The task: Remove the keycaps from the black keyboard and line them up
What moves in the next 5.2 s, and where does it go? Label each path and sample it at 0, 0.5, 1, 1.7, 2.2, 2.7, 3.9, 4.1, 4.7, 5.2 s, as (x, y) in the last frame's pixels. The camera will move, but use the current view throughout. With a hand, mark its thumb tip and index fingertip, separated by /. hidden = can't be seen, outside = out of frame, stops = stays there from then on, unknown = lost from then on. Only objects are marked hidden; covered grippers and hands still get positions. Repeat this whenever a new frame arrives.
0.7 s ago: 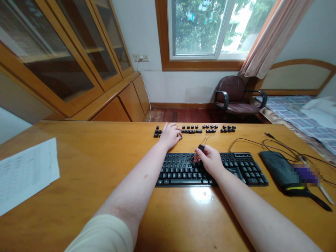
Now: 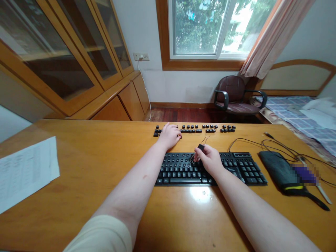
wire keycap puller with black handle: (202, 145) (206, 136) (186, 131) (184, 132) (184, 133) stops
left hand: (181, 137)/(182, 137) (171, 129)/(171, 128) (168, 128)/(168, 129) (167, 128)/(169, 128) (168, 129)/(169, 129) (168, 128)/(169, 129) (174, 137)/(177, 135) stops
right hand: (196, 149)/(196, 155) (201, 139)/(197, 138) (182, 138)/(183, 136) (183, 136)/(184, 136) (182, 136)/(182, 133) stops

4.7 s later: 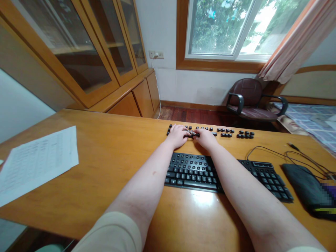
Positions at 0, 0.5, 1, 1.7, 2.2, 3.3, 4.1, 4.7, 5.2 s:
wire keycap puller with black handle: (194, 134) (195, 133) (203, 139) (219, 153) (211, 164) (223, 155) (225, 152) (222, 153) (233, 152)
left hand: (187, 137)/(190, 136) (187, 136)/(189, 134) (183, 127)/(185, 127) (209, 171)/(208, 163) (207, 170)/(207, 167) (212, 167)/(211, 161) (213, 169)/(218, 163) (212, 169)/(216, 166) (207, 161)/(208, 155)

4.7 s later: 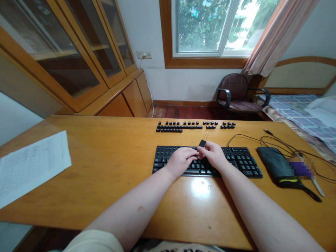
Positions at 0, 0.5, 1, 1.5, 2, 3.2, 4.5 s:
wire keycap puller with black handle: (203, 142) (212, 141) (202, 148) (203, 150) (209, 135) (190, 129) (209, 135)
black keycap: hidden (190, 147) (193, 149) (193, 150) (197, 136) (185, 130) (184, 131)
left hand: (196, 157)/(199, 154) (191, 151)/(192, 145) (191, 152)/(193, 148) (192, 153)/(195, 148) (193, 152)/(192, 144) (191, 149)/(192, 149) (197, 163)/(195, 160)
right hand: (198, 148)/(199, 150) (207, 144)/(203, 144) (195, 152)/(195, 148) (195, 152)/(196, 150) (199, 138)/(200, 136) (186, 132)/(188, 131) (204, 138)/(201, 135)

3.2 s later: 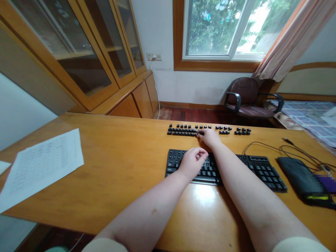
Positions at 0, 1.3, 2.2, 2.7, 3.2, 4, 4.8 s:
wire keycap puller with black handle: (202, 132) (226, 140) (215, 155) (214, 165) (215, 158) (223, 155) (225, 151)
left hand: (206, 155)/(207, 155) (212, 169)/(209, 166) (211, 173)/(208, 165) (212, 171)/(208, 166) (211, 170)/(209, 166) (210, 166)/(210, 161) (212, 165)/(214, 162)
right hand: (198, 135)/(199, 135) (221, 143)/(216, 140) (214, 159)/(209, 159) (211, 168)/(208, 168) (210, 163)/(210, 166) (215, 159)/(213, 160) (217, 156)/(215, 159)

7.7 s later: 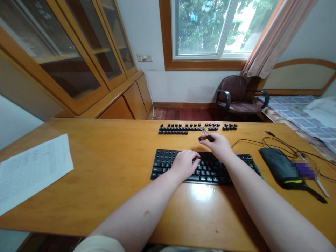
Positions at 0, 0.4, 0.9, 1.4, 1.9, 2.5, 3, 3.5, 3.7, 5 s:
wire keycap puller with black handle: (209, 137) (195, 131) (194, 131) (193, 130) (194, 130) (193, 130) (193, 130) (195, 127) (203, 120) (206, 160)
black keycap: (201, 139) (192, 133) stops
left hand: (198, 160)/(199, 158) (198, 159)/(199, 159) (197, 158)/(199, 159) (197, 158)/(199, 158) (197, 158)/(199, 159) (197, 158)/(199, 159) (197, 158)/(199, 159) (197, 158)/(199, 158) (198, 160)/(199, 158) (203, 166)/(203, 161)
right hand: (200, 141)/(201, 138) (192, 134)/(193, 132) (190, 134)/(192, 132) (190, 134)/(191, 132) (190, 133)/(191, 131) (190, 133)/(190, 132) (190, 134)/(190, 131) (191, 129)/(192, 129) (202, 123)/(198, 125) (204, 163)/(202, 163)

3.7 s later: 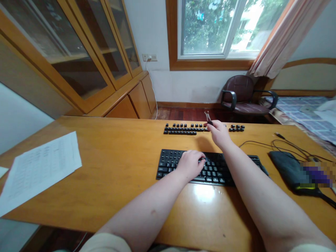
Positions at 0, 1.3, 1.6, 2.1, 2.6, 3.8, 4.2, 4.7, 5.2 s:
wire keycap puller with black handle: (209, 120) (212, 161) (215, 156) (213, 159) (224, 149) (221, 150) (220, 151) (220, 150) (224, 150)
left hand: (204, 161)/(205, 159) (209, 167)/(209, 163) (210, 165)/(209, 163) (209, 165)/(209, 164) (211, 164)/(210, 158) stops
right hand: (208, 124)/(204, 125) (211, 165)/(208, 165) (211, 159)/(211, 160) (211, 162)/(210, 164) (218, 153)/(216, 155) (214, 154)/(215, 156) (213, 154)/(214, 157) (213, 155)/(215, 157) (217, 153)/(218, 155)

